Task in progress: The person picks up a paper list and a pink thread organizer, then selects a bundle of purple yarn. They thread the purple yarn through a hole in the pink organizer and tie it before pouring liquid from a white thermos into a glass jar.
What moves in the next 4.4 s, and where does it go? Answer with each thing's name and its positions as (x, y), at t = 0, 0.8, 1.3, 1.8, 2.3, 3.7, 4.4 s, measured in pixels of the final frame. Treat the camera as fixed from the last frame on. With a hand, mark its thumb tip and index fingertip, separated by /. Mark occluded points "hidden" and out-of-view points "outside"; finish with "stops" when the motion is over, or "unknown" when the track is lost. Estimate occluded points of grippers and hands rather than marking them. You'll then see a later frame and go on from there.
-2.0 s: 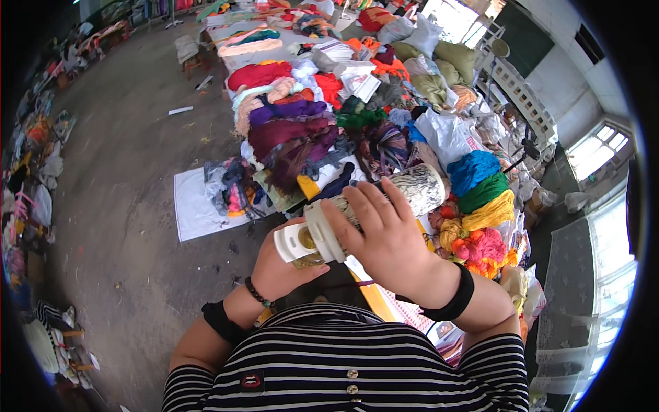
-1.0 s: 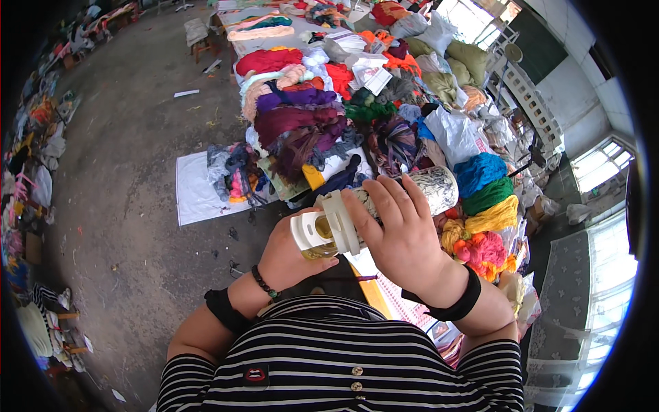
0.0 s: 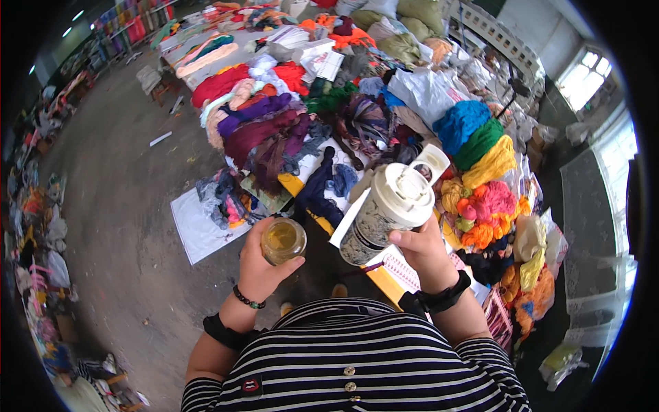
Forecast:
white patterned thermos: (387, 211) (481, 229) (446, 208) stops
glass jar: (282, 241) (357, 190) (341, 193) (346, 190) (353, 195) (311, 211) (356, 195)
round white jar lid: hidden (449, 246) (438, 231) (424, 213) (404, 190) (317, 200) (353, 186)
left hand: (301, 260)/(273, 221) (367, 204)/(344, 170) (356, 203)/(322, 174) (360, 201)/(330, 174) (369, 213)/(344, 176) (340, 222)/(318, 186) (375, 208)/(358, 178)
right hand: (389, 239)/(392, 185) (465, 231)/(482, 228) (432, 211)/(449, 207) (420, 268)/(422, 253) (417, 201)/(419, 177) (329, 220)/(329, 178) (374, 207)/(360, 159)

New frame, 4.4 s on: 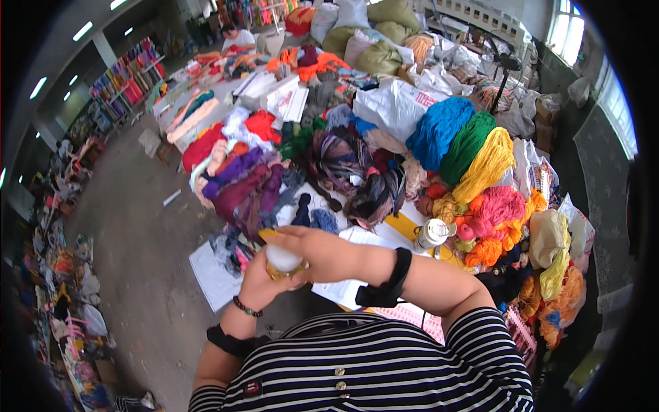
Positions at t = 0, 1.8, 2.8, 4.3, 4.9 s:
white patterned thermos: (431, 236) (431, 236) (431, 236) (361, 209) (113, 262)
glass jar: (282, 267) (239, 122) (287, 126) (249, 144) hidden
round white jar lid: (283, 256) (250, 134) (286, 146) stops
left hand: (302, 279)/(288, 247) (269, 173)/(274, 147) (293, 157)/(287, 150) (177, 265)/(181, 258) (94, 271)/(106, 265)
right hand: (295, 280)/(268, 238) (255, 162)/(256, 128) (361, 252)/(371, 249) (352, 230)/(386, 199) (121, 276)/(119, 256)

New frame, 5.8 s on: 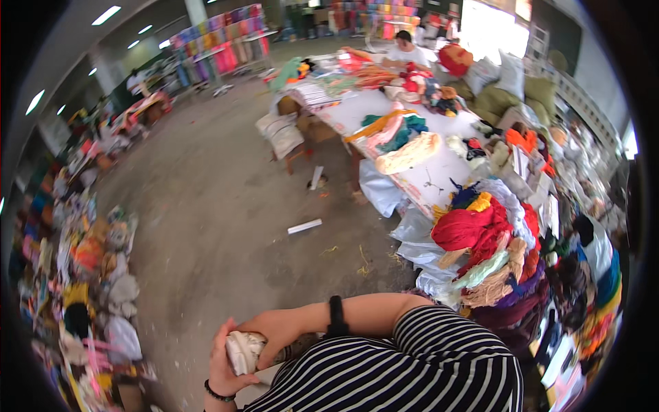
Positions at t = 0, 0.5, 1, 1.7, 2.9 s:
white patterned thermos: (250, 351) (181, 211) (178, 132) (194, 89) (234, 56)
left hand: (262, 380)/(225, 322) (175, 215)/(173, 187) (174, 129)/(175, 120) (191, 82)/(194, 80) (231, 52)/(233, 52)
right hand: (266, 366)/(237, 337) (185, 222)/(179, 192) (181, 134)/(181, 123) (193, 90)/(198, 85) (232, 54)/(235, 51)

